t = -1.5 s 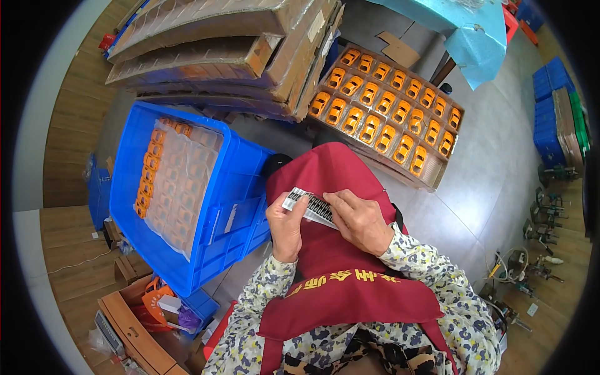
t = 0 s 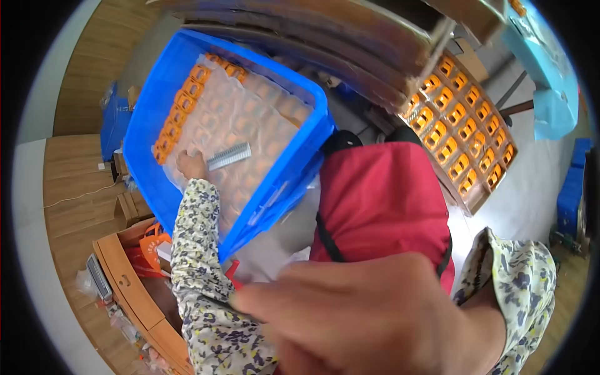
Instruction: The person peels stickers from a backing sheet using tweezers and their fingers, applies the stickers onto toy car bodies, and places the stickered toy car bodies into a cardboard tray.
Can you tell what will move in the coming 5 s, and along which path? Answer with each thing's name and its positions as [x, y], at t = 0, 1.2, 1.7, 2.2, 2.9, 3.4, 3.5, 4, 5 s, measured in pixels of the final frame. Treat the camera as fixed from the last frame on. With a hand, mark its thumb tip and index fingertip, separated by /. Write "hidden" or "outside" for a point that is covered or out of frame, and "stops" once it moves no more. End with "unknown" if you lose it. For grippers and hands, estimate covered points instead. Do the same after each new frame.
white and black sticker sheet: [228, 157] hidden [238, 163] stops
black tweezers: [220, 303] [421, 206] [426, 241] [417, 239] [415, 240] [414, 240] [414, 241] [414, 241] [466, 225]
orange toy car body: [200, 74] [269, 129] [391, 208] [388, 207] [388, 206] [387, 206] [387, 206] [386, 206] [431, 194]
left hand: [197, 152]/[191, 150] [250, 154]/[249, 135] [401, 227]/[404, 217] [395, 226]/[402, 216] [393, 228]/[400, 216] [393, 229]/[400, 217] [393, 229]/[400, 217] [398, 226]/[398, 219] [448, 242]/[450, 237]
right hand: [286, 341]/[263, 319] [428, 220]/[422, 207] [429, 250]/[428, 243] [421, 249]/[418, 241] [420, 247]/[416, 242] [418, 247]/[415, 242] [418, 247]/[415, 242] [417, 248]/[414, 242] [456, 227]/[459, 227]

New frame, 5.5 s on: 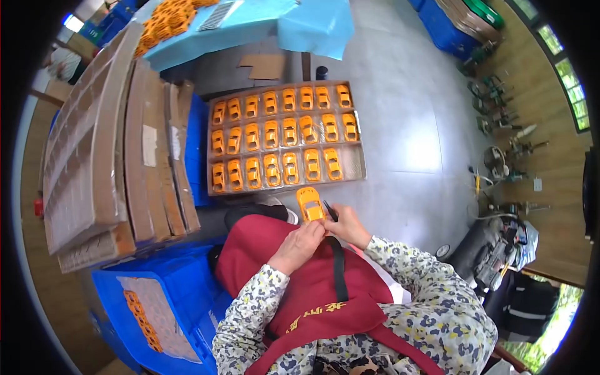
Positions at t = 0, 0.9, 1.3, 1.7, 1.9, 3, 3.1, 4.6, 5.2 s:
white and black sticker sheet: [176, 327] [176, 327] [174, 324] [179, 323] [155, 327] [221, 312] [224, 314] stops
black tweezers: [331, 212] [353, 199] [359, 195] [343, 185] [334, 195] [228, 310] [230, 308] [224, 312] [223, 312]
orange toy car body: [310, 206] [351, 163] stops
left hand: [322, 239]/[321, 233] [164, 334]/[159, 328] [158, 327]/[159, 325] [172, 328]/[170, 326] [156, 333]/[153, 332] [205, 323]/[197, 309] [205, 320]/[200, 307] [213, 312]/[210, 311] [214, 311]/[210, 309]
right hand: [322, 221]/[331, 219] [356, 166]/[358, 160] [353, 197]/[355, 202] [337, 187]/[339, 190] [305, 202]/[308, 206] [229, 315]/[225, 308] [231, 315]/[227, 308] [235, 310]/[220, 308] [235, 310]/[219, 308]

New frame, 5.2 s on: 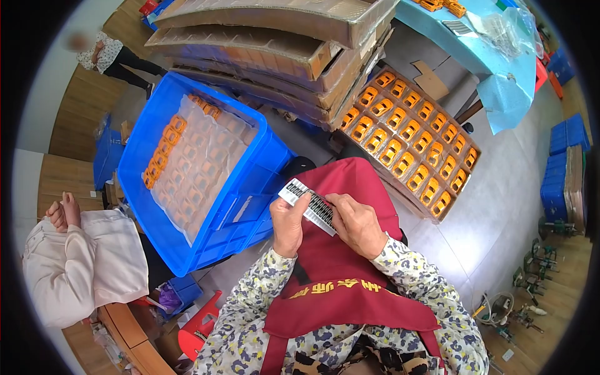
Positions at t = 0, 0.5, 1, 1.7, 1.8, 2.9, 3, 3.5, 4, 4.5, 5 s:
white and black sticker sheet: [310, 206] [310, 206] [310, 207] [212, 178] [187, 167] [211, 182] stops
black tweezers: [326, 202] [325, 201] [325, 201] [320, 196] [314, 196] [310, 187] [306, 184] [304, 185] [340, 194] [358, 210] [355, 213]
orange toy car body: [178, 124] [178, 124] [178, 124] [178, 124] [178, 124] [178, 124] [177, 123] [162, 117] [237, 175] [333, 217] [331, 214]
left hand: [307, 196]/[307, 191] [307, 196]/[308, 191] [307, 197]/[308, 193] [205, 170]/[210, 166] [176, 164]/[179, 162] [173, 140]/[170, 133] [176, 134]/[173, 126] [161, 124]/[159, 119] [217, 194]/[217, 179] [330, 227]/[329, 218] [331, 232]/[330, 223]
right hand: [336, 212]/[332, 196] [335, 212]/[331, 197] [338, 211]/[331, 198] [327, 205]/[321, 198] [324, 209]/[318, 202] [316, 192]/[311, 185] [311, 188]/[307, 182] [310, 192]/[303, 185] [347, 203]/[342, 195] [363, 215]/[359, 211] [360, 219]/[355, 213]

